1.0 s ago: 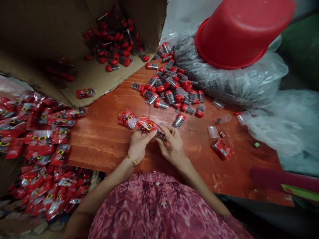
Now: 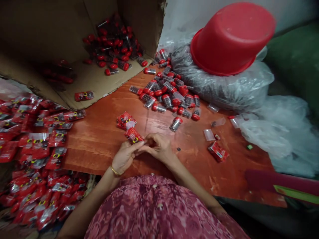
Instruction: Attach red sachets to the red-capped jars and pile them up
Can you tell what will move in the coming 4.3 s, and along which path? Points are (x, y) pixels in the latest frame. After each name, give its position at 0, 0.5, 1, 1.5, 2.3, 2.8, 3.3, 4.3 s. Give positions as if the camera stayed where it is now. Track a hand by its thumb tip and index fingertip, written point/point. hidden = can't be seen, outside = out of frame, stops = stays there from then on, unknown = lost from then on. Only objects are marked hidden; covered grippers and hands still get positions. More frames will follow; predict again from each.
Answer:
red printed sachet: (134, 136) (72, 133) stops
red-capped jar: (138, 139) (77, 131) stops
red printed sachet: hidden (126, 122) (128, 122) (145, 126) (142, 124) (148, 128) (149, 126) (143, 127)
red-capped jar: (176, 123) (164, 122) (158, 120) (163, 120) (167, 123) (163, 140) (161, 138) (153, 136)
left hand: (143, 141)/(143, 139) (114, 125)/(115, 125) (129, 121)/(129, 119) (139, 130)/(143, 134) (144, 123)/(142, 126) (149, 127)/(148, 132) (157, 133)/(154, 131) (153, 128)/(153, 130)
right hand: (144, 144)/(148, 139) (157, 125)/(163, 117) (152, 126)/(152, 121) (152, 125)/(150, 133) (165, 127)/(169, 126) (163, 143)/(162, 141) (160, 140)/(159, 139) (151, 138)/(149, 135)

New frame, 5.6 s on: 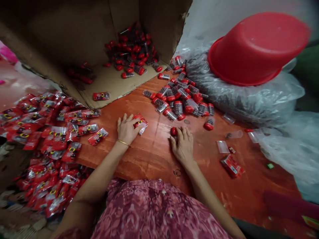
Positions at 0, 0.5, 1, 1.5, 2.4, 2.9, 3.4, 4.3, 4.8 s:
red printed sachet: (140, 123) (148, 121) (166, 129) (165, 130) (169, 132) (161, 129) (156, 122) (85, 130) (85, 130)
red-capped jar: (177, 132) (180, 132) (180, 132) (179, 131) (172, 142) (170, 140) (162, 133) (113, 129) (86, 127)
red-capped jar: (210, 123) (210, 123) (210, 123) (210, 123) (210, 123) (210, 123) (210, 123) (204, 125) (176, 128)
left hand: (145, 126)/(143, 121) (148, 127)/(149, 124) (158, 133)/(160, 134) (162, 129)/(158, 132) (166, 130)/(162, 134) (169, 134)/(169, 134) (163, 126)/(164, 127) (80, 122)/(100, 117) (139, 124)/(139, 122)
right hand: (170, 137)/(175, 128) (155, 133)/(153, 128) (167, 132)/(161, 134) (177, 132)/(172, 132) (177, 145)/(177, 143) (170, 141)/(170, 138) (164, 139)/(164, 134) (195, 125)/(203, 120) (169, 133)/(171, 127)

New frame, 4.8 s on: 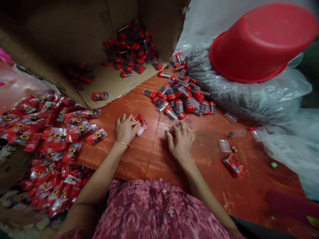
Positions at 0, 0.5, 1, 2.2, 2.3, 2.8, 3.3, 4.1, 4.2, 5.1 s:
red printed sachet: (140, 123) (156, 123) (155, 128) (161, 135) (161, 137) (158, 131) (155, 126) (154, 127) (154, 127) (157, 128)
red-capped jar: (176, 128) (180, 130) (182, 127) (173, 151) (173, 150) (172, 144) (166, 139) (164, 140) (164, 140) (163, 136)
left hand: (139, 124)/(139, 122) (154, 131)/(151, 125) (155, 127)/(150, 130) (161, 130)/(159, 134) (160, 130)/(159, 134) (167, 136)/(163, 132) (164, 130)/(164, 132) (167, 134)/(163, 134) (166, 133)/(164, 133) (165, 133)/(167, 134)
right hand: (169, 133)/(172, 127) (159, 126)/(156, 132) (170, 131)/(163, 127) (172, 159)/(172, 145) (171, 157)/(171, 143) (167, 150)/(170, 137) (161, 143)/(163, 132) (159, 144)/(163, 129) (159, 144)/(163, 128) (157, 142)/(165, 122)

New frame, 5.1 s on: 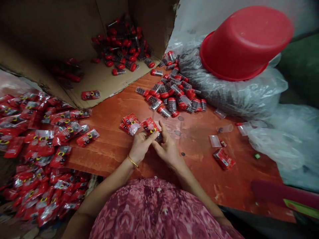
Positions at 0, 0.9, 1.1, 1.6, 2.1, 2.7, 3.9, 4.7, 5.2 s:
red printed sachet: (151, 127) (99, 128) (89, 128) stops
red printed sachet: (132, 123) (132, 123) (132, 123) (133, 125) (147, 122) (151, 139) (164, 134) (154, 127) (159, 130)
red-capped jar: hidden (165, 109) (174, 123) (179, 131) (183, 133) (183, 133) (183, 133) (180, 132) (178, 147)
red-capped jar: hidden hidden hidden (185, 121) (193, 128) stops
left hand: (158, 132)/(160, 133) (67, 124)/(76, 120) (97, 123)/(105, 121) (133, 122)/(133, 121) (145, 128)/(144, 121) (147, 131)/(147, 127) (161, 136)/(159, 139) (158, 128)/(152, 131) (161, 130)/(158, 134)
right hand: (151, 141)/(159, 121) (159, 113)/(161, 105) (168, 127)/(169, 118) (177, 132)/(179, 124) (149, 125)/(143, 129) (160, 134)/(160, 131) (167, 134)/(165, 138) (173, 134)/(176, 126) (181, 148)/(175, 147)

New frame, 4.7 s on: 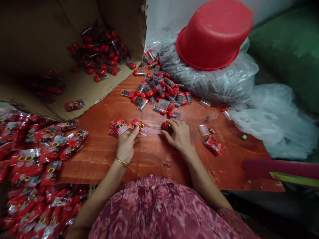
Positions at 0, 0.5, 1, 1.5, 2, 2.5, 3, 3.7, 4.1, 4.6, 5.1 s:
red printed sachet: (139, 127) (145, 129) (147, 130) (142, 127) (139, 126) (102, 134) (77, 139) stops
red-capped jar: (168, 127) (166, 142) (158, 140) (152, 135) (148, 131) (111, 135) (82, 136) stops
red printed sachet: (119, 126) (119, 126) (119, 126) (119, 126) (119, 126) (119, 126) (120, 126) (134, 124) (144, 128) (143, 127) (144, 133)
red-capped jar: (177, 122) (177, 122) (177, 122) (177, 122) (177, 122) (177, 122) (168, 127) (172, 131) (172, 131) (172, 134) (159, 139)
left hand: (142, 127)/(139, 131) (147, 128)/(146, 133) (151, 131)/(150, 130) (151, 131)/(151, 131) (149, 130)/(150, 134) (106, 130)/(112, 133) (126, 129)/(123, 124) (138, 129)/(140, 126) (147, 128)/(148, 132) (148, 124)/(147, 129) (147, 130)/(146, 133)
right hand: (161, 130)/(164, 122) (168, 143)/(164, 142) (159, 140)/(156, 140) (152, 134)/(152, 133) (149, 137)/(151, 136) (159, 123)/(160, 120) (159, 133)/(162, 134) (141, 131)/(140, 131) (152, 128)/(151, 136) (171, 136)/(173, 135) (157, 141)/(157, 141)

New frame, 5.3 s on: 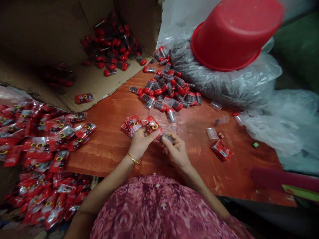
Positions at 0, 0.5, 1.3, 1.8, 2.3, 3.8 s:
red printed sachet: (152, 125) (151, 122) (90, 118) stops
red-capped jar: (165, 137) (157, 130) hidden hidden hidden hidden
red printed sachet: (134, 123) (134, 123) (134, 123) (134, 122) (145, 122) (145, 125)
red-capped jar: (170, 115) (170, 115) (164, 121) (161, 123) (165, 123) (158, 133)
left hand: (160, 130)/(157, 129) (158, 129)/(158, 131) (120, 124)/(122, 122) (137, 124)/(138, 121) (146, 124)/(146, 126) (147, 125)/(146, 125)
right hand: (162, 137)/(161, 137) (159, 132)/(157, 133) (165, 125)/(164, 118) (152, 127)/(151, 124) (153, 123)/(151, 131) (163, 133)/(162, 132)

